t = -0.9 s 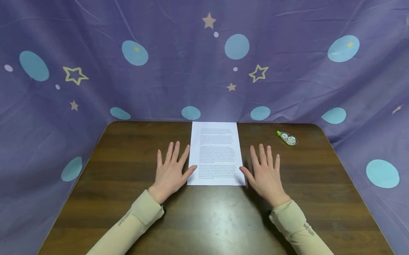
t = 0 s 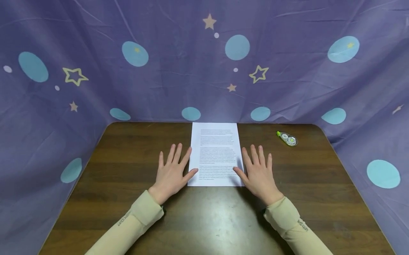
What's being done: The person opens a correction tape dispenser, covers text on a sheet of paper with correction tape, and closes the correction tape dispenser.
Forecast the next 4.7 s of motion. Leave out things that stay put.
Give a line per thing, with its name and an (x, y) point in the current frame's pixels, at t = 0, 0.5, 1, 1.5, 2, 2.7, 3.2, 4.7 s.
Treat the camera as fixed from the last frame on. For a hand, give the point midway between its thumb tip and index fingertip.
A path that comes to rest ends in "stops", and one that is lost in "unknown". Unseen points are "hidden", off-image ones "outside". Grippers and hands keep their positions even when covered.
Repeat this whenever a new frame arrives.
green and clear correction tape dispenser: (288, 139) (288, 139) (288, 139) (288, 139) (285, 137) (285, 137) (285, 139) (264, 140)
right hand: (234, 159) (234, 158) (241, 158) (275, 142) (283, 138) (283, 138) (282, 140) (260, 140)

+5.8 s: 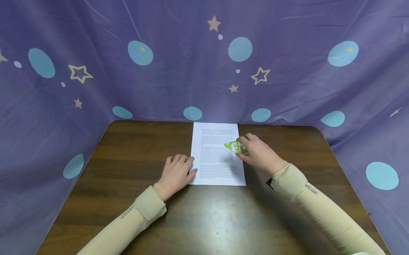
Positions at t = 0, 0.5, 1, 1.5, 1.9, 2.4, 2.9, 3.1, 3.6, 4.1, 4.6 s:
green and clear correction tape dispenser: (236, 147) (227, 151) (224, 153) (221, 154) (220, 158) (219, 158) (219, 159) (221, 158) (221, 158) (221, 158) (226, 158)
left hand: (190, 164) (190, 165) (189, 165) (188, 166) (189, 164) (201, 159) (203, 160) (204, 161) (207, 163) (209, 164) (206, 164)
right hand: (233, 148) (224, 152) (220, 156) (218, 156) (220, 158) (219, 158) (219, 159) (220, 158) (221, 158) (218, 159) (221, 160)

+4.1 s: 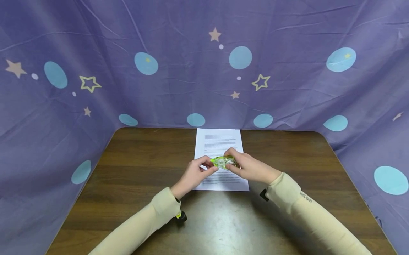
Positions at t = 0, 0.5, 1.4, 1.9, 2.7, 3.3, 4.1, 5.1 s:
green and clear correction tape dispenser: (224, 162) (229, 162) (228, 143) (224, 141) (213, 139) (210, 138) (210, 139) (214, 139)
left hand: (212, 168) (209, 168) (198, 148) (199, 155) (198, 150) stops
right hand: (220, 163) (223, 164) (222, 145) (218, 142) (207, 141) (205, 139) (205, 138) (210, 139)

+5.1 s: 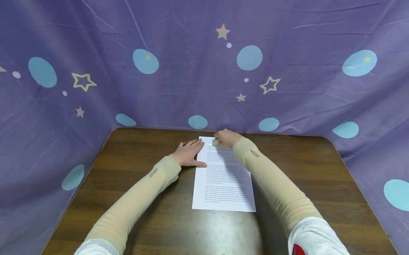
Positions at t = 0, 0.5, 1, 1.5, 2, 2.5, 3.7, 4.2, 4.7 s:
green and clear correction tape dispenser: (217, 142) (219, 143) (222, 143) (225, 143) (228, 143) (232, 143) (240, 144) (243, 145) (246, 145)
right hand: (212, 143) (216, 144) (219, 144) (222, 144) (226, 145) (229, 145) (237, 146) (239, 146) (241, 146)

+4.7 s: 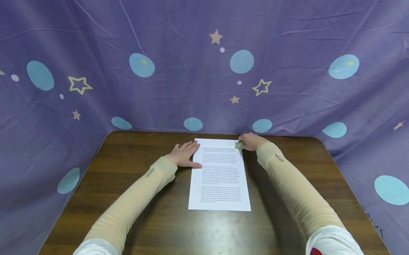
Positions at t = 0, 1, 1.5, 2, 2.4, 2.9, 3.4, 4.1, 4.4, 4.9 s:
green and clear correction tape dispenser: (240, 145) (232, 142) (220, 145) (213, 147) stops
right hand: (236, 147) (227, 143) (215, 147) (209, 149) stops

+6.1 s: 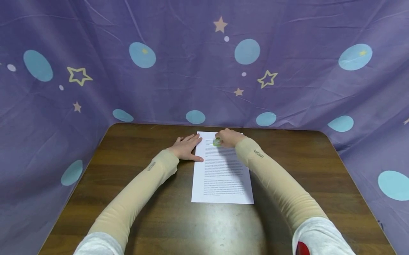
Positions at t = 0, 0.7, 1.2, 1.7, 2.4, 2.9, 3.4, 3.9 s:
green and clear correction tape dispenser: (217, 142) (219, 142) (220, 142) (222, 142) (223, 142) (226, 143) (228, 142) (230, 142)
right hand: (215, 143) (217, 143) (218, 143) (219, 144) (221, 143) (223, 144) stops

